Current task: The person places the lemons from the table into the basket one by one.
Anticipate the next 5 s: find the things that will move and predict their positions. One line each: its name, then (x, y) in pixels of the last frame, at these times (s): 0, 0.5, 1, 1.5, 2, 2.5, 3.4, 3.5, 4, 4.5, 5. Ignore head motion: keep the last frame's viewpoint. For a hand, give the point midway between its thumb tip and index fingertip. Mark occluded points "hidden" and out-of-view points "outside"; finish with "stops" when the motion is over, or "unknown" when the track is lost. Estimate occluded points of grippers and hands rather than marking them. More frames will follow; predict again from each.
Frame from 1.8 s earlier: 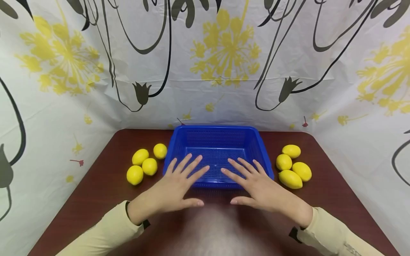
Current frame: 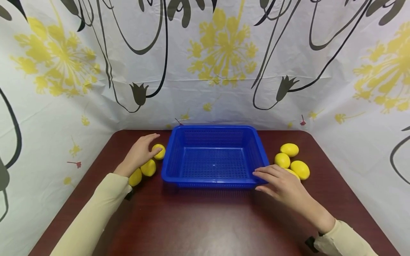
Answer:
yellow lemon: (158, 151) (158, 151) (159, 152) (159, 152) (160, 152) (160, 151) (160, 150) (160, 150) (158, 144) (157, 141) (159, 136)
left hand: (163, 142) (165, 147) (166, 151) (166, 152) (165, 151) (166, 151) (167, 150) (166, 149) (164, 144) (162, 140) (164, 135)

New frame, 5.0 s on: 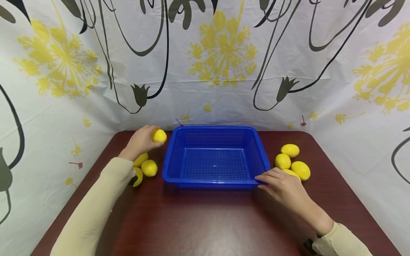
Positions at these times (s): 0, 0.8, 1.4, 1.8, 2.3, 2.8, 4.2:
yellow lemon: (160, 137) (170, 130) (186, 125) (198, 125) (212, 127) (226, 131) (240, 148)
left hand: (165, 136) (177, 130) (192, 125) (204, 126) (219, 127) (233, 131) (246, 148)

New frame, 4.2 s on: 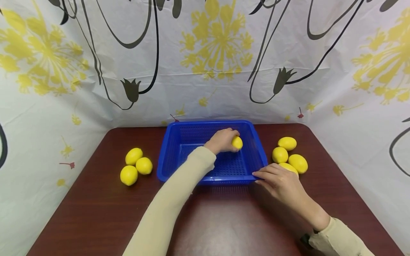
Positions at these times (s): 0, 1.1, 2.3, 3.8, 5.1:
left hand: (242, 143) (245, 145) (245, 147) (219, 127) (162, 126)

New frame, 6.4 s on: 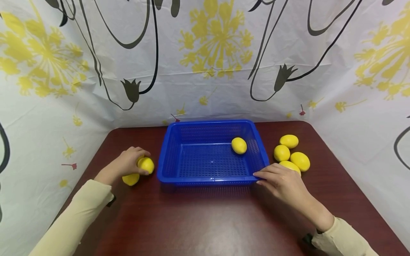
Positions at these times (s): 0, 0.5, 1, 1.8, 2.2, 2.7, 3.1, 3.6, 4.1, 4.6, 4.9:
yellow lemon: (145, 166) (146, 165) (147, 166) (148, 165) (148, 160) (146, 149) (146, 145) (147, 143) (154, 139) (164, 137) (172, 136)
left hand: (153, 164) (154, 167) (153, 167) (154, 166) (154, 160) (153, 150) (152, 145) (154, 143) (161, 139) (172, 138) (180, 138)

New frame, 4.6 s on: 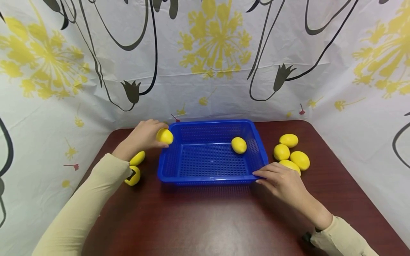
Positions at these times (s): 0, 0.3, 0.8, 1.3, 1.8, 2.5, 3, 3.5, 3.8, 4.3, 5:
yellow lemon: (165, 137) (172, 137) (187, 137) (198, 135) (210, 137) (221, 140) (224, 142) (225, 144) stops
left hand: (172, 138) (180, 138) (194, 138) (205, 136) (217, 138) (227, 141) (230, 144) (231, 146) stops

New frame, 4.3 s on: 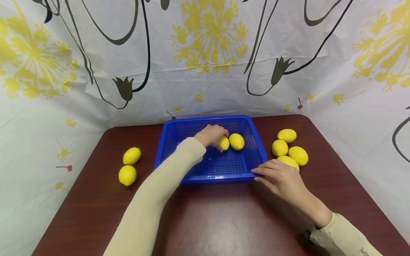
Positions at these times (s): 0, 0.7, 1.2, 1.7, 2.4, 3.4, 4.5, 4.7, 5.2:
left hand: (229, 144) (230, 144) (230, 144) (230, 143) (229, 134) (204, 120) (166, 128) (162, 130) (152, 140)

